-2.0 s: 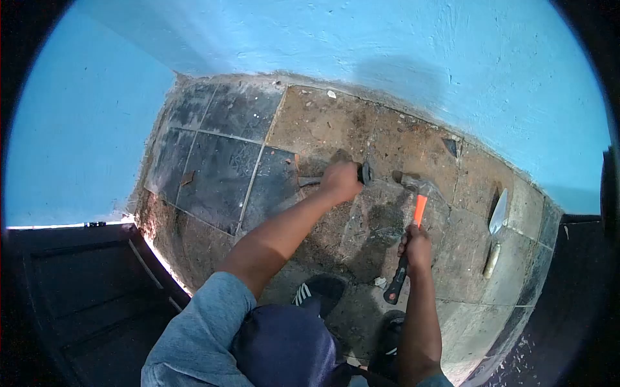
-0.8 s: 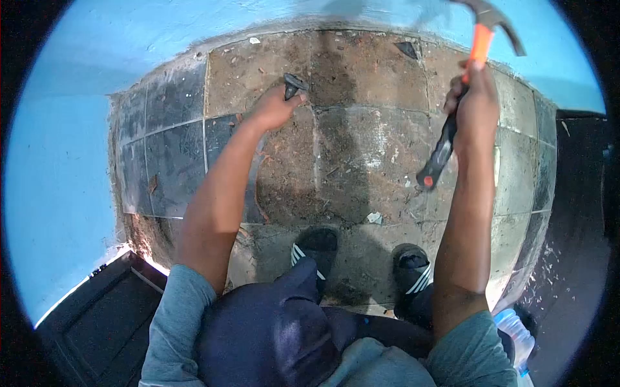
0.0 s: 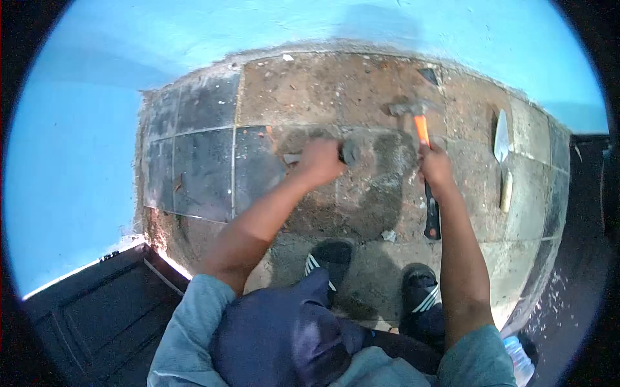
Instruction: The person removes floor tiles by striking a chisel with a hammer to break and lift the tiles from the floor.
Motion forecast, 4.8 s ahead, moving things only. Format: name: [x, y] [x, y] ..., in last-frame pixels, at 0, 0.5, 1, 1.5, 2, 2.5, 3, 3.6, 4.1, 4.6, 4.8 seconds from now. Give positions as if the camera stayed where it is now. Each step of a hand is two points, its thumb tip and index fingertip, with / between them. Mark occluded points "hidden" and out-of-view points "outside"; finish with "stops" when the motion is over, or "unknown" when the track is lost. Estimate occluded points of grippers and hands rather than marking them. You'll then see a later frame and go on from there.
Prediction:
chisel with black hand guard: [320, 156] [299, 126] [307, 126] [309, 131] [311, 141] [307, 134] [307, 128] [316, 143] [303, 119] [306, 120] [309, 122]
orange and black claw hammer: [427, 164] [424, 167] [426, 168] [441, 142] [421, 164] [419, 163] [504, 139] [420, 164] [422, 172] [485, 113] [405, 139]
left hand: [340, 162]/[336, 154] [322, 116]/[315, 113] [334, 122]/[321, 119] [333, 126]/[322, 123] [336, 146]/[329, 140] [330, 138]/[322, 134] [332, 127]/[323, 124] [342, 144]/[335, 140] [331, 112]/[316, 113] [330, 120]/[321, 118] [334, 124]/[324, 120]
right hand: [422, 140]/[419, 152] [422, 144]/[418, 156] [424, 142]/[420, 153] [440, 124]/[433, 133] [418, 144]/[415, 156] [418, 145]/[415, 156] [510, 122]/[498, 122] [416, 145]/[413, 157] [419, 150]/[416, 162] [490, 92]/[476, 98] [409, 113]/[408, 122]

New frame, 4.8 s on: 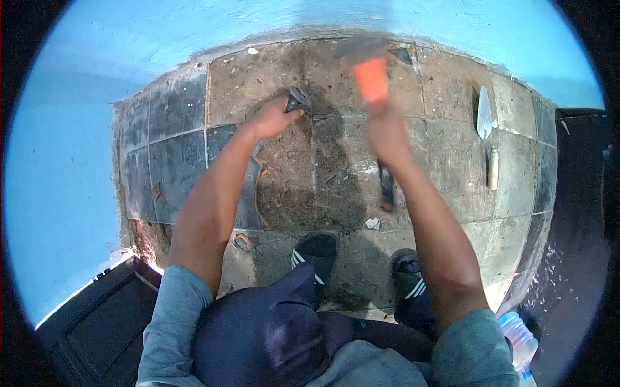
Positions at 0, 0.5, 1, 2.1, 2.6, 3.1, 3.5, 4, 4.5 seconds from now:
chisel with black hand guard: [278, 115] [255, 117] [236, 120] [274, 126] [270, 103] [263, 97] [268, 98] [272, 96] [273, 99]
orange and black claw hammer: [379, 124] [413, 148] [414, 148] [414, 155] [426, 140] [464, 127] [399, 119] [388, 103] [366, 129]
left hand: [303, 115]/[294, 111] [273, 114]/[269, 109] [256, 111]/[255, 113] [302, 127]/[297, 118] [294, 101]/[285, 98] [289, 101]/[280, 101] [297, 96]/[292, 94] [298, 95]/[296, 90] [301, 97]/[294, 95]
right hand: [381, 96]/[382, 106] [403, 123]/[401, 137] [408, 122]/[405, 139] [404, 133]/[401, 145] [410, 114]/[413, 130] [436, 103]/[448, 125] [387, 105]/[386, 116] [384, 84]/[379, 98] [357, 110]/[357, 117]

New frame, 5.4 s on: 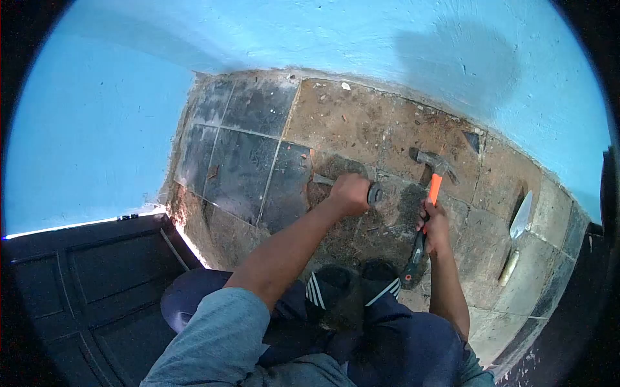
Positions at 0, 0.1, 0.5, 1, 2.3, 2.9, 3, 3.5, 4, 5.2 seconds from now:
chisel with black hand guard: [347, 188] [347, 187] [346, 182] [349, 193] [351, 149] [354, 171] [355, 178] [351, 170] [351, 168] [345, 183]
orange and black claw hammer: [427, 216] [431, 217] [495, 227] [423, 238] [483, 203] [425, 223] [429, 225] [425, 224] [488, 228] [430, 236]
left hand: [370, 202]/[364, 194] [369, 203]/[365, 194] [369, 196]/[362, 186] [370, 210]/[367, 202] [371, 152]/[367, 146] [376, 175]/[369, 170] [379, 189]/[372, 182] [378, 177]/[369, 173] [374, 177]/[367, 171] [365, 197]/[363, 188]
right hand: [429, 198]/[424, 204] [432, 199]/[428, 205] [502, 211]/[491, 214] [420, 226]/[417, 234] [494, 185]/[481, 190] [424, 204]/[419, 210] [429, 206]/[421, 214] [427, 205]/[421, 216] [503, 207]/[492, 210] [433, 217]/[427, 225]

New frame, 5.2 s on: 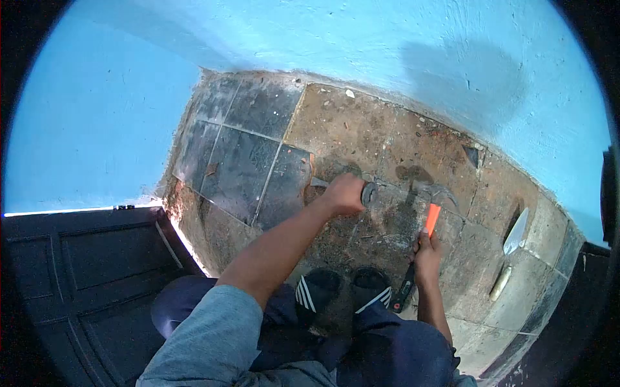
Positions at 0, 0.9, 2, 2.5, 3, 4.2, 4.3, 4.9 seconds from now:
chisel with black hand guard: [343, 190] [341, 199] [338, 193] [338, 201] [345, 184] [347, 187] [347, 187] [342, 192]
orange and black claw hammer: [423, 247] [412, 253] [398, 239] [418, 249] [486, 226] [398, 243] [421, 238] [421, 237]
right hand: [427, 229]/[421, 236] [413, 235]/[407, 243] [396, 223]/[393, 232] [416, 229]/[411, 239] [493, 204]/[482, 207] [407, 221]/[402, 231] [429, 218]/[422, 229] [428, 218]/[421, 233]

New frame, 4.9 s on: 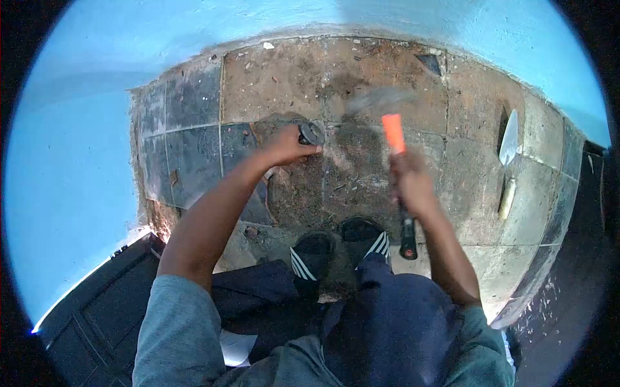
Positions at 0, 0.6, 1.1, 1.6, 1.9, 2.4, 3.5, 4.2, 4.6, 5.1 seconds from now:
chisel with black hand guard: [293, 151] [289, 152] [265, 181] [220, 201] [221, 236] [214, 373] outside outside outside outside
orange and black claw hammer: [400, 169] [415, 168] [364, 204] [438, 167] [383, 158] [413, 200] [422, 212] stops
pointed trowel with pale handle: [508, 162] [508, 162] [508, 162] [508, 162] [508, 162] [508, 162] [508, 162] [507, 161] [497, 169] [334, 198]
left hand: [318, 152]/[302, 141] [309, 153]/[295, 142] [278, 178]/[272, 173] [230, 198]/[233, 185] [233, 240]/[234, 226] [217, 367]/[215, 357] outside outside outside outside
right hand: [394, 151]/[393, 169] [408, 149]/[404, 163] [351, 190]/[356, 193] [417, 149]/[424, 157] [357, 151]/[368, 153] [416, 225]/[419, 205] [535, 252]/[536, 241] [503, 187]/[507, 185] [491, 197]/[499, 184] [349, 225]/[366, 209]

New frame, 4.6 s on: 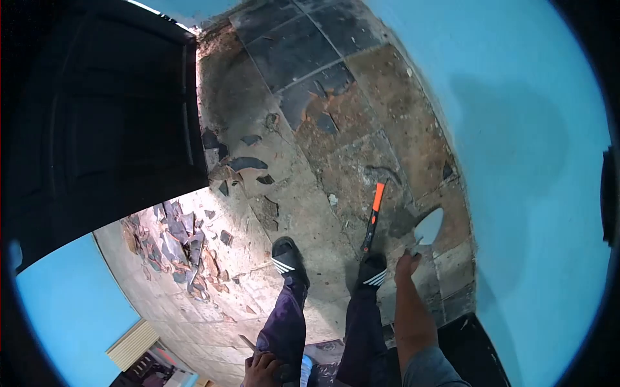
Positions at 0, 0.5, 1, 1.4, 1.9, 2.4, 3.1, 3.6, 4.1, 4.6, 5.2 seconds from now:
chisel with black hand guard: [260, 356] [221, 332] [306, 345] [313, 338] [298, 345] [298, 351] [290, 351] [280, 348] [265, 348] stops
pointed trowel with pale handle: [421, 240] [363, 158] [356, 115] [364, 81] [272, 160] [310, 180] [276, 144] [269, 128] [233, 142] [229, 184] [267, 192]
angular dark tile shard: [326, 124] [326, 124] [326, 124] [326, 124] [326, 124] [299, 155] [244, 230] [244, 230] [244, 230] [244, 230] hidden
broad dark tile shard: [210, 139] [210, 139] [210, 139] [210, 139] [210, 139] [210, 139] [210, 139] [210, 139] [210, 139] [228, 192] [230, 224]
left hand: [281, 375]/[282, 364] [238, 348]/[235, 333] [329, 349]/[323, 339] [338, 341]/[333, 333] [318, 348]/[314, 338] [319, 358]/[313, 345] [309, 355]/[307, 345] [299, 356]/[294, 345] [279, 353]/[275, 343] stops
right hand: [407, 247]/[414, 249] [359, 174]/[369, 178] [364, 136]/[373, 130] [369, 106]/[375, 96] [299, 173]/[297, 162] [333, 190]/[331, 177] [297, 161]/[295, 145] [280, 151]/[275, 136] [242, 158]/[234, 143] [251, 193]/[241, 186] [273, 227]/[272, 211]

